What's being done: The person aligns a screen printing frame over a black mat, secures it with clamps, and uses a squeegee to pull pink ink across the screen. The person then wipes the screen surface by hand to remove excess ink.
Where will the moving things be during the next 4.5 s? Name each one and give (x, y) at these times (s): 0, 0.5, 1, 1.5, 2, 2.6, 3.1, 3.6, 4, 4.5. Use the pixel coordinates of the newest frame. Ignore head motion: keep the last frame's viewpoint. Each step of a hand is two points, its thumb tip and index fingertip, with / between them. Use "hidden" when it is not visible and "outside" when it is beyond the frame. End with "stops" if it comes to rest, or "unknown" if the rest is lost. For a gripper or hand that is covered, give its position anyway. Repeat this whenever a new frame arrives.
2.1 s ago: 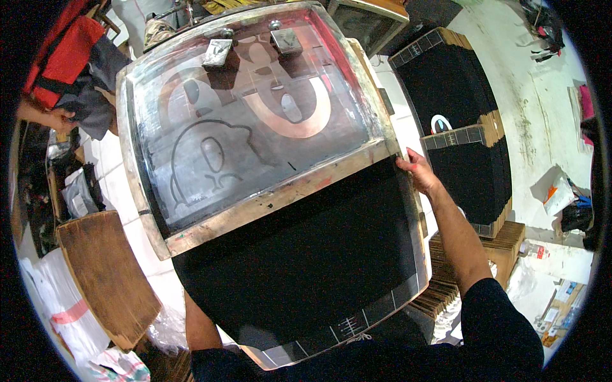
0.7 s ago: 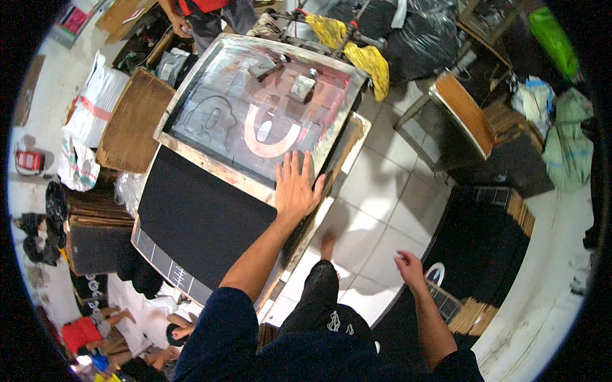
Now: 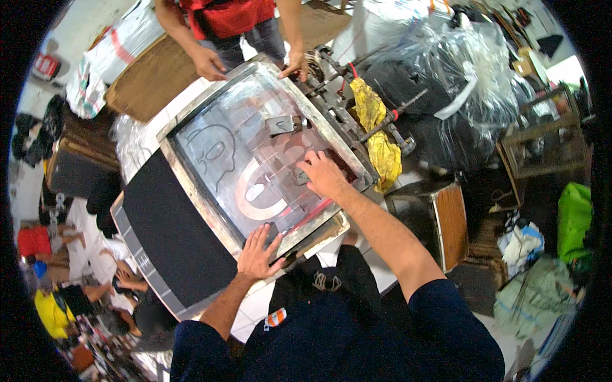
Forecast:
wooden screen printing frame: (263, 162) (256, 166) (248, 170) (247, 171) (252, 166) (249, 169) (252, 170) (251, 171) (247, 171) (252, 171)
metal clamp with knob: (304, 175) (421, 84) (403, 84) (406, 80) (343, 123) (333, 137) (331, 141) stops
left hand: (284, 260)/(281, 233) (340, 193)/(320, 189) (356, 172)/(334, 169) (354, 171)/(336, 172) (360, 170)/(342, 169) (358, 170)/(334, 167) (358, 172)/(314, 158) (359, 173)/(316, 160) stops
right hand: (309, 183)/(299, 163) (415, 89)/(423, 75) (397, 89)/(400, 75) (398, 86)/(401, 69) (346, 140)/(330, 116) (334, 128)/(325, 114) (344, 137)/(336, 132) (341, 131)/(340, 135) (314, 69)/(313, 41) (352, 137)/(345, 132)

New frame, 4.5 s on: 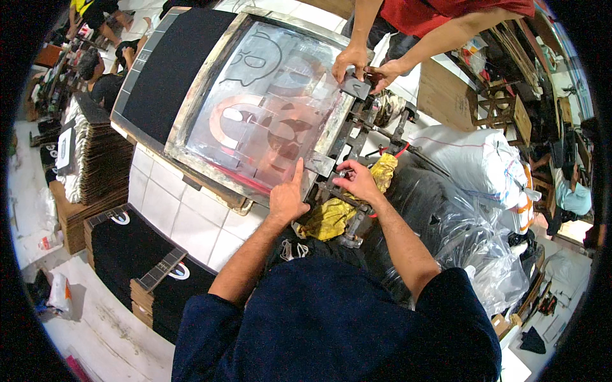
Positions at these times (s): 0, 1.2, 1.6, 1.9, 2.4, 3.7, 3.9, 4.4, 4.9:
metal clamp with knob: (356, 88) (356, 88) (356, 88) (356, 88) (356, 88) (356, 88) (356, 88) (356, 88) (339, 129)
left hand: (306, 206)/(296, 157) (305, 205)/(297, 157) (305, 202)/(299, 153) (307, 204)/(299, 153) (307, 205)/(299, 151) (192, 127)/(172, 125) stops
right hand: (337, 180)/(339, 171) (341, 163)/(340, 165) (335, 177)/(340, 168) (337, 178)/(341, 168) (336, 176)/(342, 165) (353, 163)/(350, 178) (347, 165)/(350, 173) (360, 140)/(378, 134) (343, 147)/(354, 123)

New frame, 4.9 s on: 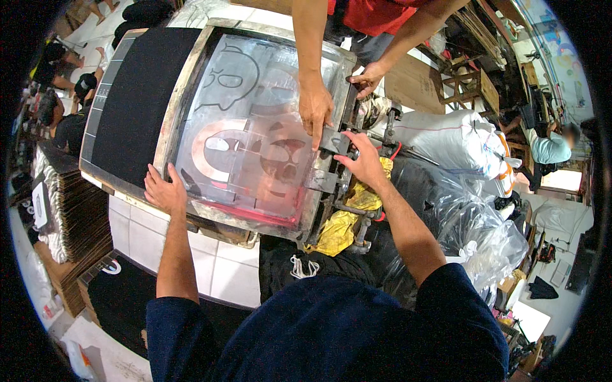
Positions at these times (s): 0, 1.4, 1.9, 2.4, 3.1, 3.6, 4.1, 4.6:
left hand: (170, 165)/(149, 165) (166, 167)/(146, 166) (166, 166)/(146, 166) (167, 166)/(147, 166) (167, 167)/(146, 166) (168, 167)/(147, 166) (172, 166)/(148, 166) (153, 141)/(135, 148)
right hand: (338, 158)/(345, 133) (344, 155)/(344, 147) (345, 155)/(344, 146) (351, 143)/(342, 144) (347, 145)/(342, 150) (350, 139)/(342, 160) (349, 141)/(346, 155) (359, 140)/(356, 156)

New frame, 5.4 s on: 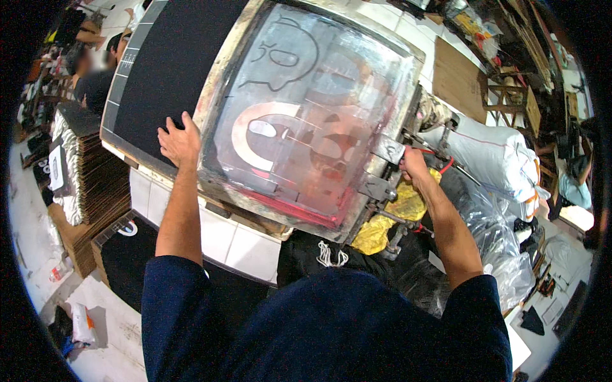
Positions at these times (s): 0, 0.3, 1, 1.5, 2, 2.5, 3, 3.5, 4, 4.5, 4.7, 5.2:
wooden screen printing frame: (311, 115) (303, 112) (304, 113) (303, 115) (306, 123) stops
right hand: (403, 143)/(397, 156) (406, 168)/(396, 171) (390, 173)/(388, 188) (390, 173)/(388, 195) (389, 176)/(386, 191) (409, 146)/(407, 157) (417, 145)/(397, 162) (393, 177)/(386, 194) (413, 162)/(399, 167) (411, 143)/(403, 159) (406, 142)/(399, 156) (395, 177)/(389, 194)

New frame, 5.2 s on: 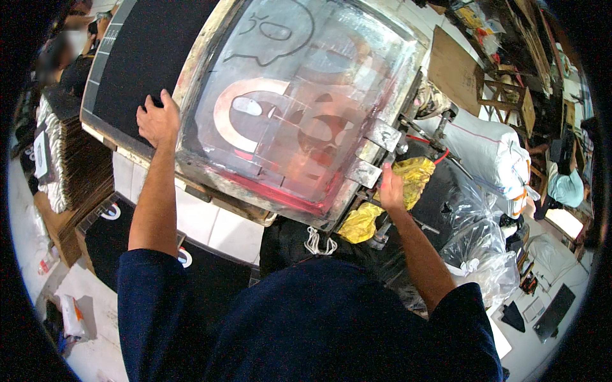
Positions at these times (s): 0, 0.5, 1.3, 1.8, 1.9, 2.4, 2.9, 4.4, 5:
wooden screen printing frame: (296, 105) (295, 104) (296, 108) (292, 109) (292, 109) (294, 107) (295, 108) (296, 104) (285, 91)
metal clamp with knob: (365, 173) (367, 173) (367, 173) (366, 173) (367, 173) (366, 172) (363, 175) (371, 171) (377, 177)
left hand: (164, 91)/(146, 97) (164, 91)/(146, 97) (166, 91)/(147, 97) (163, 92)/(145, 97) (164, 91)/(145, 97) (163, 90)/(145, 96) (163, 91)/(144, 97) (170, 87)/(156, 90) (152, 147)/(135, 145)
right hand: (386, 164)/(379, 181) (408, 156)/(397, 157) (407, 130)/(398, 147) (387, 167)/(379, 180) (388, 164)/(381, 182) (383, 162)/(375, 178) (408, 134)/(398, 140) (386, 160)/(378, 178) (332, 229)/(335, 222)

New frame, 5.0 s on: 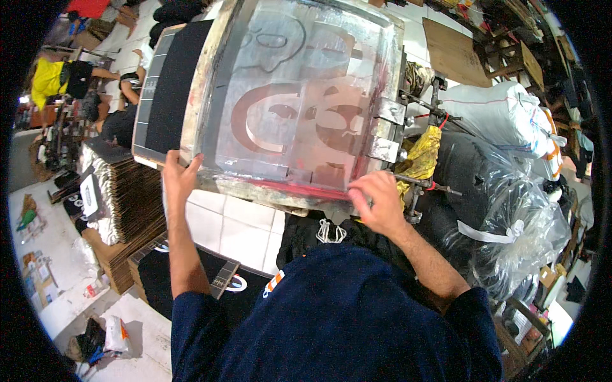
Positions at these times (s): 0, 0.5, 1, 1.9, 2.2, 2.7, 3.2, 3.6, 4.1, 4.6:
wooden screen printing frame: (296, 100) (362, 119) (401, 120) (436, 127) (379, 104) (382, 98) (375, 97) (381, 94) (368, 93) (375, 90)
left hand: (200, 156)/(186, 157) (283, 169)/(341, 130) (332, 162)/(389, 111) unknown
right hand: (352, 195)/(354, 189) (389, 182)/(404, 110) (419, 184)/(439, 132) (417, 139)/(450, 28) (397, 152)/(418, 84) (385, 184)/(403, 100) (385, 159)/(397, 97) (388, 155)/(419, 83) (399, 142)/(426, 79) (370, 213)/(378, 145)

